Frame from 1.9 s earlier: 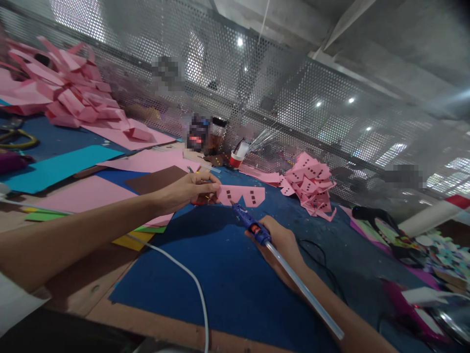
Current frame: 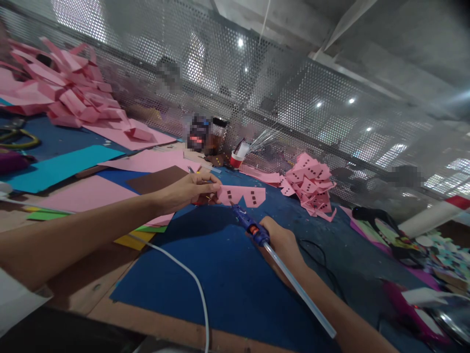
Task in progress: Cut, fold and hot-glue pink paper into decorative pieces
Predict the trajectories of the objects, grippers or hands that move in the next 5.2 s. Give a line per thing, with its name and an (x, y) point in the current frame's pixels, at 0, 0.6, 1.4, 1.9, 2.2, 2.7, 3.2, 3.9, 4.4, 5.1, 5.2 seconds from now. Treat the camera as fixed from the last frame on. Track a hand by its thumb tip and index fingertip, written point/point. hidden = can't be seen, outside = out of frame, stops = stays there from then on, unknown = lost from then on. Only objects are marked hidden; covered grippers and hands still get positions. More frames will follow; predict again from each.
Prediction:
pink paper glasses with dark squares: (242, 193) (242, 193) (236, 186) (226, 176) (228, 177) (228, 176) (233, 183) (241, 191) stops
blue hot glue gun: (253, 227) (253, 226) (262, 214) (256, 211) (253, 211) (253, 211) (261, 221) (255, 225) stops
left hand: (222, 187)/(220, 191) (221, 187)/(220, 191) (219, 184)/(216, 186) (211, 175)/(209, 177) (212, 176)/(209, 177) (212, 176)/(209, 177) (217, 181)/(214, 182) (223, 187)/(219, 189) stops
right hand: (257, 237)/(260, 236) (257, 236)/(261, 236) (253, 224)/(254, 227) (250, 221)/(254, 232) (247, 222)/(252, 229) (247, 222)/(251, 229) (254, 231)/(259, 237) (254, 234)/(255, 229) (256, 236)/(255, 229) stops

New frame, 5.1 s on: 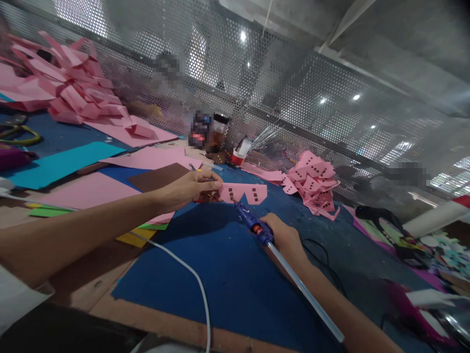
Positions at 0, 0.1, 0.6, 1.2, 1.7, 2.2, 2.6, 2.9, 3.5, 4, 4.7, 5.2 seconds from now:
pink paper glasses with dark squares: (244, 191) (244, 191) (244, 191) (244, 186) (248, 198) (255, 210) (251, 200) (253, 205) (253, 205) (258, 220) (310, 178) (350, 143)
blue hot glue gun: (256, 226) (256, 225) (256, 226) (306, 210) (299, 218) (295, 222) (300, 220) (299, 219) stops
left hand: (224, 185)/(221, 189) (224, 185)/(221, 189) (224, 185)/(221, 189) (223, 183)/(220, 184) (229, 193)/(227, 193) (232, 202)/(235, 200) (231, 196)/(230, 195) (232, 200)/(232, 198) (232, 199)/(232, 199) (233, 206)/(233, 208) (226, 185)/(229, 179) (227, 189)/(229, 182)
right hand: (260, 236)/(257, 228) (260, 236)/(256, 228) (259, 236)/(255, 228) (300, 222)/(306, 211) (301, 227)/(306, 221) (297, 231)/(304, 227) (301, 229)/(307, 226) (302, 227)/(306, 221) (303, 219)/(303, 212) (284, 216)/(278, 217) (331, 179)/(325, 183) (366, 145)/(360, 150)

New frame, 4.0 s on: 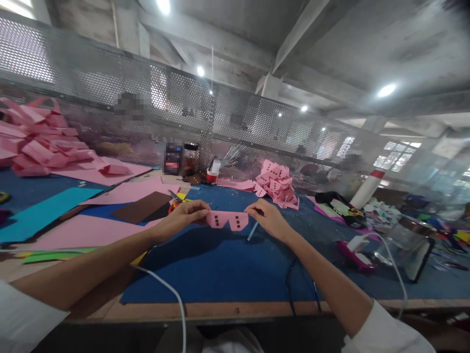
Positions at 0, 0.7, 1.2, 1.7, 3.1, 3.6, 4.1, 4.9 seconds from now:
pink paper glasses with dark squares: (228, 218) (254, 180) (279, 152) hidden hidden hidden (274, 161) (275, 164)
left hand: (209, 212)/(210, 214) (201, 198)/(204, 194) (203, 202)/(204, 196) (203, 202)/(205, 197) (201, 205)/(203, 202) stops
right hand: (249, 211)/(246, 213) (272, 178)/(271, 182) (293, 152)/(292, 155) unknown

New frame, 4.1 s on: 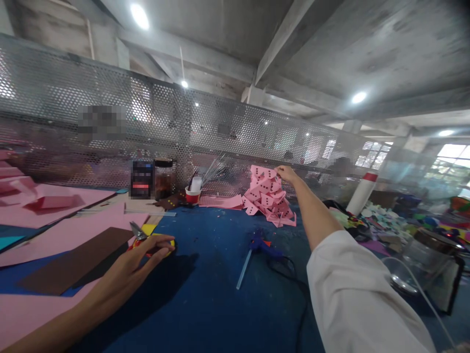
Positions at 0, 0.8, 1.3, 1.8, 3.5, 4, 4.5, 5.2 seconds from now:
triangular pink paper sheet: (62, 235) (62, 235) (62, 235) (62, 235) (62, 235) (62, 235) (62, 235) (76, 220)
left hand: (167, 251)/(174, 239) (167, 250)/(173, 238) (138, 240)/(144, 227) unknown
right hand: (273, 170)/(274, 169) (283, 155)/(281, 155) outside outside outside stops

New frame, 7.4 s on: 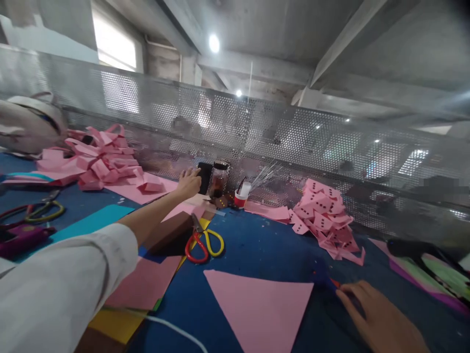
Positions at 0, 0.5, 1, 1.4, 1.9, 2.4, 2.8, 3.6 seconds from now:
triangular pink paper sheet: (263, 309) (263, 309) (263, 309) (263, 309) (263, 309) (263, 309) (265, 305) (270, 297)
left hand: (198, 187)/(201, 187) (200, 187)/(204, 186) (185, 153)/(190, 143) (235, 277)/(250, 271) (242, 302)/(256, 295) (242, 302)/(256, 297) (239, 289)/(251, 284) (240, 347)/(255, 320)

